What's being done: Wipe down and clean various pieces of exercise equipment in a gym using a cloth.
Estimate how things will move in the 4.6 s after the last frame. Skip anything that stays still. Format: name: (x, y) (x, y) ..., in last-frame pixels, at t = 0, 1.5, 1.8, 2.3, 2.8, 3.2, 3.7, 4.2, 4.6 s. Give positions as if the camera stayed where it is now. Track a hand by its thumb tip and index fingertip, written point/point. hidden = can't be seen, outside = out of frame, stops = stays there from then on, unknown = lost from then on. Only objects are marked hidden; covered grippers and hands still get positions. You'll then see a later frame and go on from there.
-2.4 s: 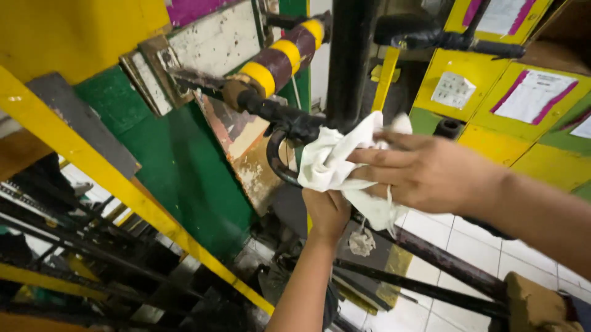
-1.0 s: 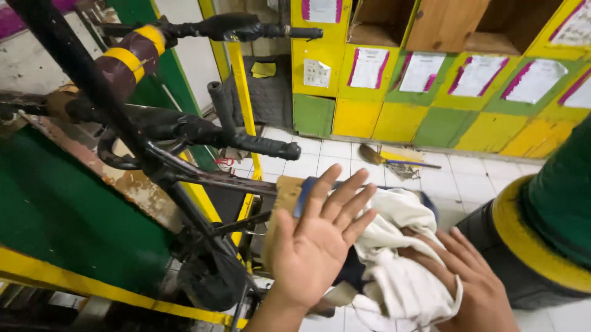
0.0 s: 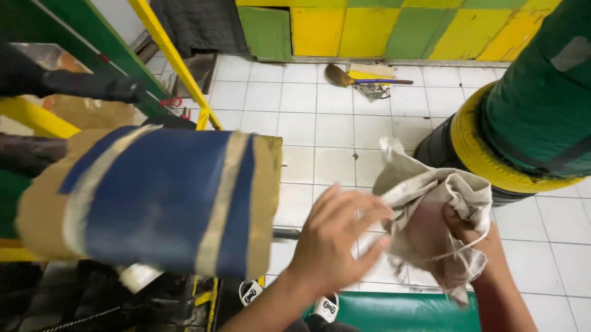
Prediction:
white cloth: (436, 217) (382, 85) (385, 80) (301, 127) (243, 134) (201, 139) (147, 191) (182, 196) (160, 205)
left hand: (385, 243)/(391, 224) (361, 81)/(352, 72) (376, 75)/(369, 65) (295, 133)/(277, 134) (277, 127)/(253, 126) (211, 144)/(201, 147) (177, 200)/(155, 211) (181, 209)/(142, 214) (177, 206)/(141, 213)
right hand: (447, 211)/(444, 199) (423, 72)/(402, 73) (402, 60)/(385, 71) (297, 119)/(291, 126) (238, 134)/(241, 141) (200, 144)/(184, 143) (154, 188)/(130, 184) (177, 193)/(162, 193) (161, 204)/(145, 198)

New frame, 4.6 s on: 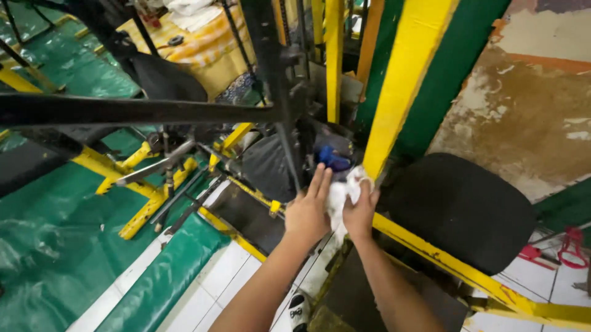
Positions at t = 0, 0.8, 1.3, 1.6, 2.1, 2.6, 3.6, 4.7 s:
white cloth: (349, 194) (351, 191) (342, 188) (337, 170) (345, 168) (344, 263) outside outside
left hand: (323, 217)/(327, 168) (323, 203)/(321, 169) (320, 199)/(313, 166) (316, 198)/(302, 168) (320, 209)/(311, 176) (334, 253)/(324, 236) outside outside
right hand: (353, 195)/(366, 179) (354, 202)/(346, 188) (343, 198)/(338, 189) (336, 184)/(336, 178) (342, 184)/(336, 178) (358, 257)/(356, 238) outside outside

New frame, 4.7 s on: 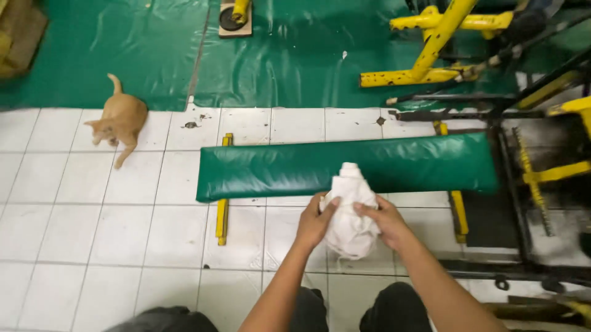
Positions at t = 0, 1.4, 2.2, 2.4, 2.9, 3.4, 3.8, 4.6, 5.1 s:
white cloth: (350, 212) (438, 157) (249, 168) (233, 164) (265, 176) (369, 151) (395, 146) (346, 162) (247, 178)
left hand: (335, 202)/(331, 197) (315, 163)/(311, 153) (231, 180)/(222, 174) (231, 181)/(220, 176) (238, 177)/(230, 172) (367, 159)/(363, 144) (372, 158)/(364, 146) (348, 162)/(341, 146) (218, 172)/(212, 170)
right hand: (356, 206)/(354, 198) (431, 163)/(445, 159) (246, 180)/(239, 166) (230, 178)/(222, 165) (267, 187)/(256, 174) (367, 161)/(368, 147) (394, 152)/(398, 138) (338, 168)/(341, 152) (245, 193)/(235, 178)

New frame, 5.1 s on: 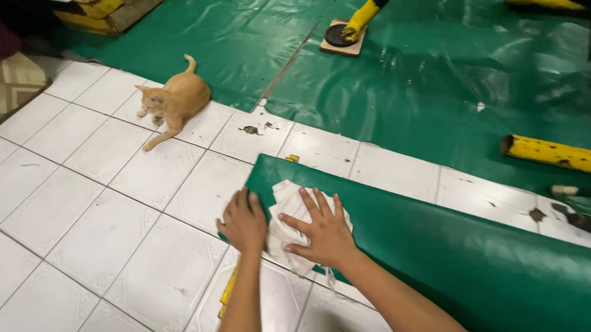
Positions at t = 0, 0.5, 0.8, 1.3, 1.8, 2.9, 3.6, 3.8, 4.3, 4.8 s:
white cloth: (300, 224) (269, 180) (272, 188) (337, 226) (549, 266) (483, 288) (284, 193) (279, 188) (385, 213) (340, 185)
left hand: (255, 196)/(248, 188) (249, 203)/(241, 193) (258, 203)/(243, 191) (340, 245)/(333, 217) (570, 293)/(564, 256) (396, 260)/(378, 237) (274, 214)/(257, 194) (273, 214)/(259, 194) (342, 212)/(333, 191) (345, 203)/(337, 183)
right hand: (287, 251)/(280, 216) (254, 194)/(252, 175) (258, 204)/(253, 184) (335, 251)/(330, 218) (540, 288)/(545, 254) (470, 314)/(475, 267) (268, 194)/(274, 172) (265, 186)/(273, 166) (374, 223)/(390, 194) (342, 196)/(350, 172)

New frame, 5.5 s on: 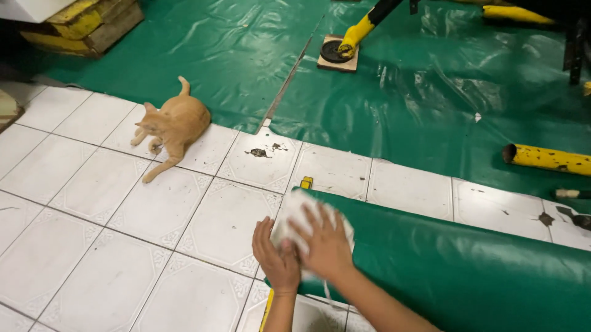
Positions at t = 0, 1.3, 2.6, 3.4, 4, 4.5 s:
white cloth: (307, 231) (533, 282) (516, 260) (295, 240) (328, 246) outside
left hand: (287, 239)/(272, 222) (583, 315)/(559, 276) (423, 262)/(407, 249) (320, 267)/(295, 247) (319, 260)/(302, 241) (499, 312)/(486, 272)
right hand: (300, 247)/(294, 220) (527, 304)/(526, 269) (508, 254)/(511, 235) (292, 259)/(279, 240) (324, 275)/(312, 246) outside

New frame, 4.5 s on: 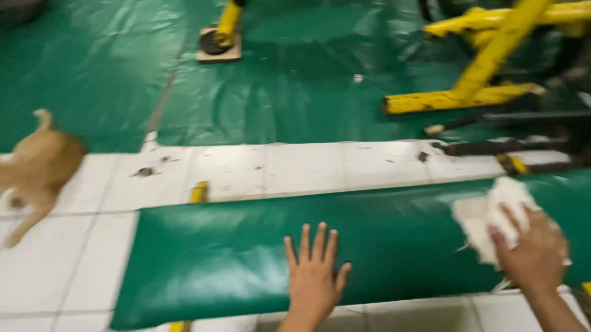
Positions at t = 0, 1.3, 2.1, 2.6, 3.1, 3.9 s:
white cloth: (499, 219) outside outside (326, 226) (311, 282) hidden
left hand: (347, 265)/(331, 230) outside outside (304, 256)/(288, 234) (264, 295)/(263, 276) unknown
right hand: (491, 231)/(503, 211) outside (583, 199)/outside (315, 247)/(306, 222) (331, 245)/(307, 252) unknown

